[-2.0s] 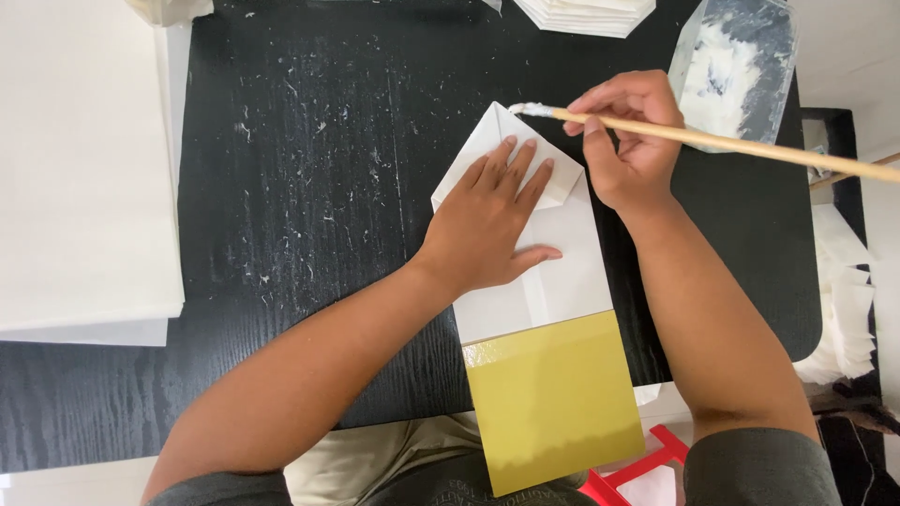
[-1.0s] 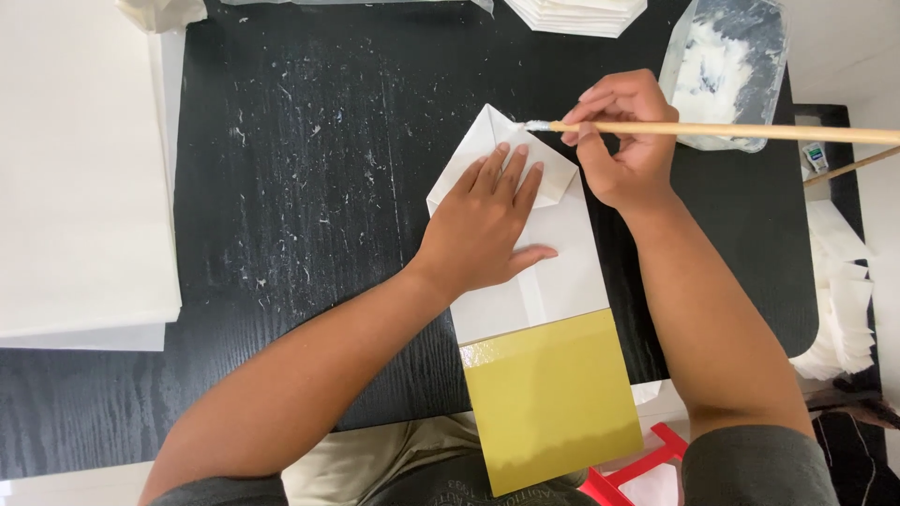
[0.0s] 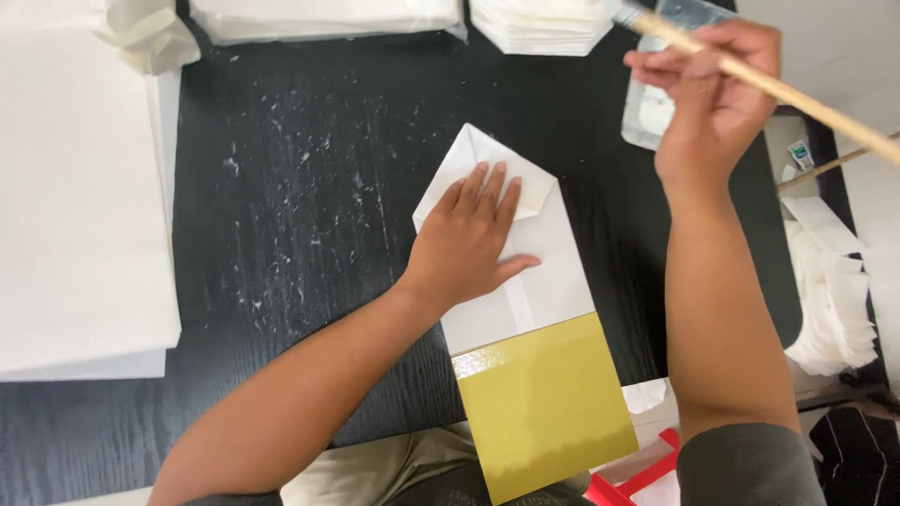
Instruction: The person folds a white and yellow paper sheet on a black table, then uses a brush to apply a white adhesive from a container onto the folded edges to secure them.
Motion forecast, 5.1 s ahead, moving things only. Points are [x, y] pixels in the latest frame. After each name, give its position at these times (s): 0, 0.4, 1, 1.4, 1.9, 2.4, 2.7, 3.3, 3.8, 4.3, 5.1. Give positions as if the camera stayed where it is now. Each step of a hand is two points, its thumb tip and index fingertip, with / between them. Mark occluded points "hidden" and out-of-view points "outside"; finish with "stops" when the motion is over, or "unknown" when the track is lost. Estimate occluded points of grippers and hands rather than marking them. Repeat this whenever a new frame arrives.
white folded paper bag with yellow card insert: [517, 309] [517, 309] [517, 309] [513, 308] [489, 292] [485, 291] [493, 297] [512, 302] [519, 324] [521, 311] [516, 305]
long wooden glue brush: [766, 84] [830, 74] [718, 79] [695, 90] stops
left hand: [537, 262]/[517, 180] [534, 259]/[516, 181] [532, 258]/[513, 182] [532, 258]/[515, 181] [508, 239]/[509, 178] [469, 185]/[427, 126] [474, 186]/[432, 117] [492, 170]/[482, 151] [489, 175]/[486, 153] [492, 198]/[505, 136] [489, 183]/[478, 122]
right hand: [705, 44]/[704, 38] [796, 38]/outside [745, 97]/[690, 46] [679, 82]/[683, 51] [709, 56]/[699, 52] [501, 202]/[523, 145] [501, 199]/[536, 121] [500, 188]/[527, 124] [484, 229]/[501, 141] [498, 195]/[523, 119] [531, 176]/[531, 112]

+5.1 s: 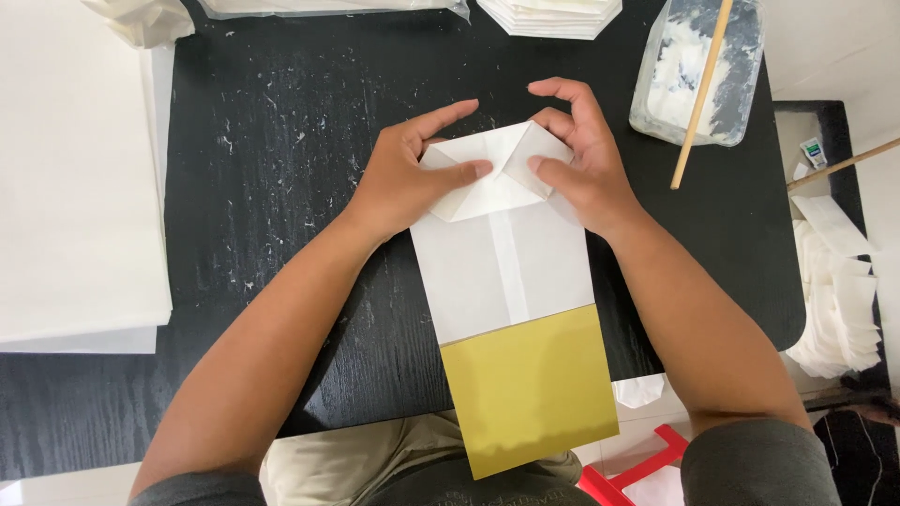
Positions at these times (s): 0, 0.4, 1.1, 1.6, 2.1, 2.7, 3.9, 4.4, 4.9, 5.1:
white folded paper bag with yellow card insert: [513, 294] [512, 295] [522, 303] [524, 306] [539, 333] [531, 298] [522, 296] [520, 296] [512, 289] [502, 272]
left hand: [489, 168]/[479, 105] [490, 179]/[478, 94] [487, 167]/[488, 129] [496, 192]/[495, 128] [488, 191]/[490, 183] [472, 153]/[462, 185] [491, 170]/[472, 181] [474, 154]/[469, 183] [465, 155]/[484, 152] [486, 209]/[482, 113]
right hand: [533, 161]/[535, 94] [501, 166]/[526, 104] [497, 176]/[523, 118] [499, 172]/[517, 132] [482, 235]/[484, 159] [510, 165]/[540, 112] [504, 165]/[528, 116] [512, 151]/[524, 119] [512, 150]/[536, 111] [545, 116]/[552, 94]

